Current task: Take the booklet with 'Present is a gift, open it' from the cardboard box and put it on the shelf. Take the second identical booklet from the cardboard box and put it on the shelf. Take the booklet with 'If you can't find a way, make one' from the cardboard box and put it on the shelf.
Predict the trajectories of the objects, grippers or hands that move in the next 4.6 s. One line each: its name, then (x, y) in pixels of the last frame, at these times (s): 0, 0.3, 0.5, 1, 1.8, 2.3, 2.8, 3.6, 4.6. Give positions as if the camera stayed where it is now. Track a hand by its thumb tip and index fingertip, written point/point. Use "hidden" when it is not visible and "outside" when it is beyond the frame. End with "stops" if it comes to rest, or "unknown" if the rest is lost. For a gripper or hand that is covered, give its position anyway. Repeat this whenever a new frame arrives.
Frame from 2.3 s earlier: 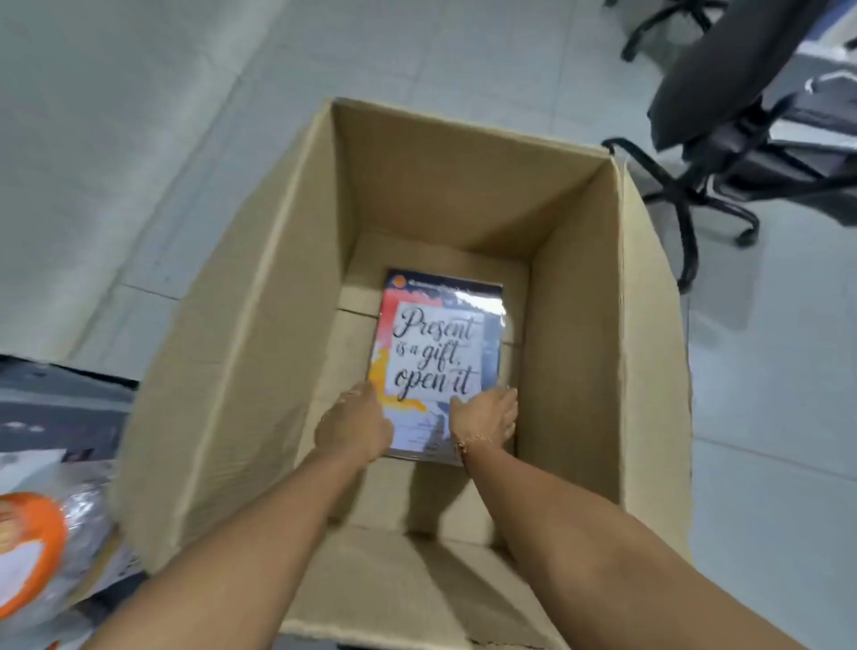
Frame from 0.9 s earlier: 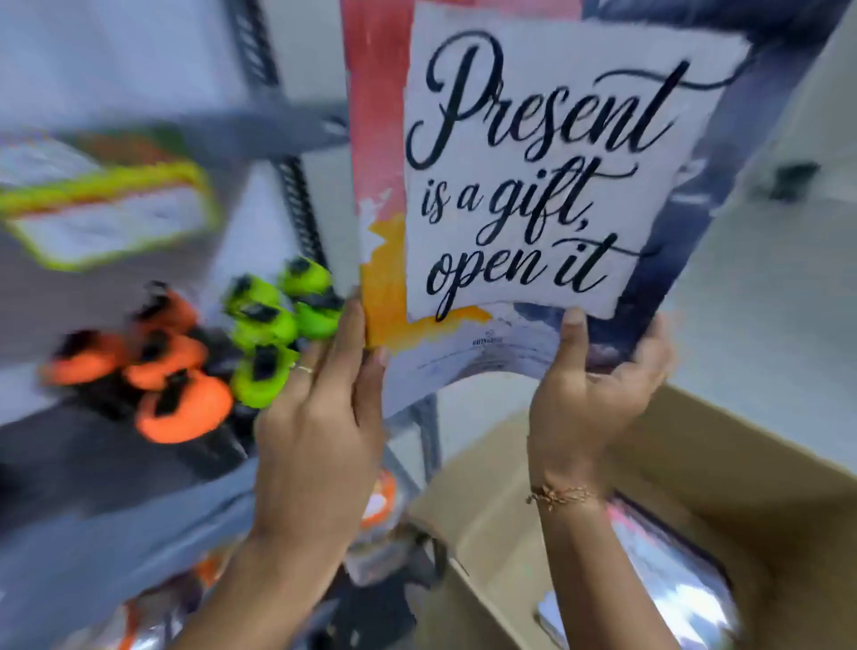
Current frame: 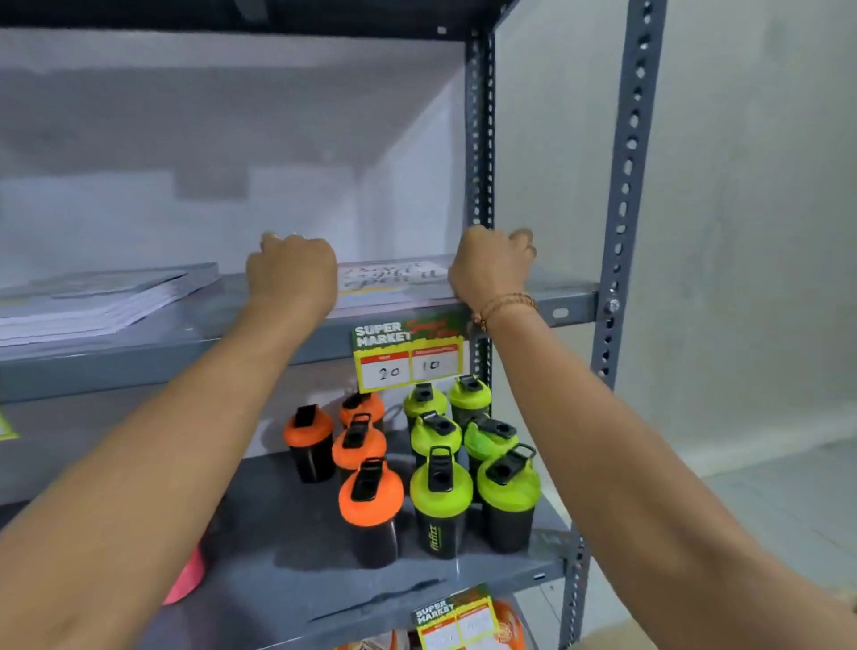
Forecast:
'Present is a gift' booklet: (395, 283) hidden hidden hidden hidden (397, 303) (397, 303) hidden hidden
'Present is a gift' booklet: outside outside outside outside outside (390, 143) (400, 275) hidden hidden
left hand: (315, 269)/(312, 263) (669, 481)/(670, 473) outside outside (656, 590)/(643, 528) (316, 218)/(311, 243) (347, 268)/(343, 259) outside (647, 588)/(642, 534)
right hand: (482, 252)/(473, 251) (751, 520)/(741, 493) outside outside outside (484, 202)/(498, 192) (493, 243)/(490, 235) outside outside

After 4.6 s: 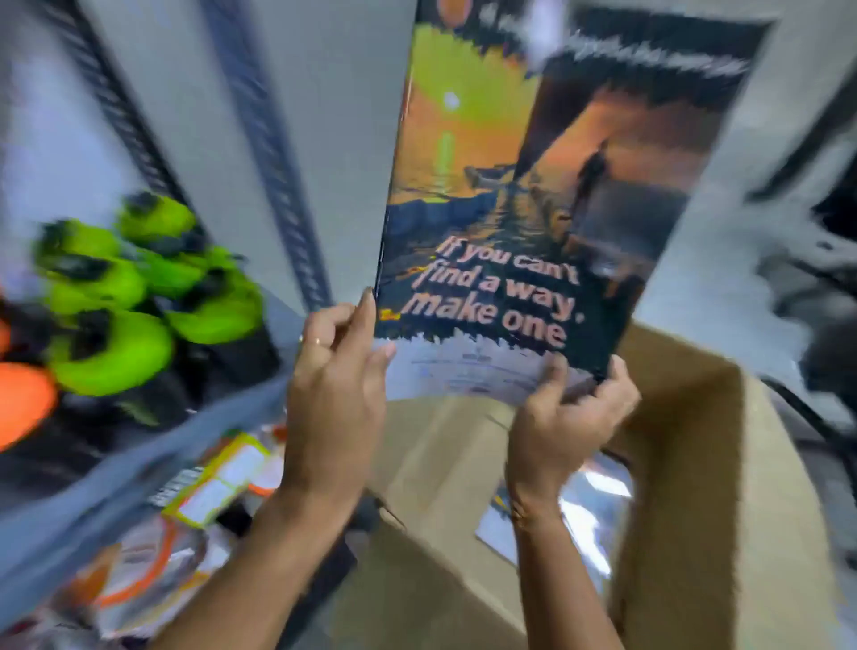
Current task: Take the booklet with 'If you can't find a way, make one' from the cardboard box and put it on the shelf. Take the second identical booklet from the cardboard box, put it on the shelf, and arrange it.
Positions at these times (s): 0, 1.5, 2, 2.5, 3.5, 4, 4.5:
'If you can't find a way' booklet: (584, 516) (552, 499) (554, 486) (520, 231) hidden hidden hidden
left hand: (362, 345)/(346, 292) (481, 519)/(475, 504) (486, 486)/(485, 483) (373, 344)/(367, 291) unknown
right hand: (550, 348)/(589, 340) (554, 533)/(590, 547) (574, 529)/(586, 519) (529, 335)/(555, 358) outside outside outside

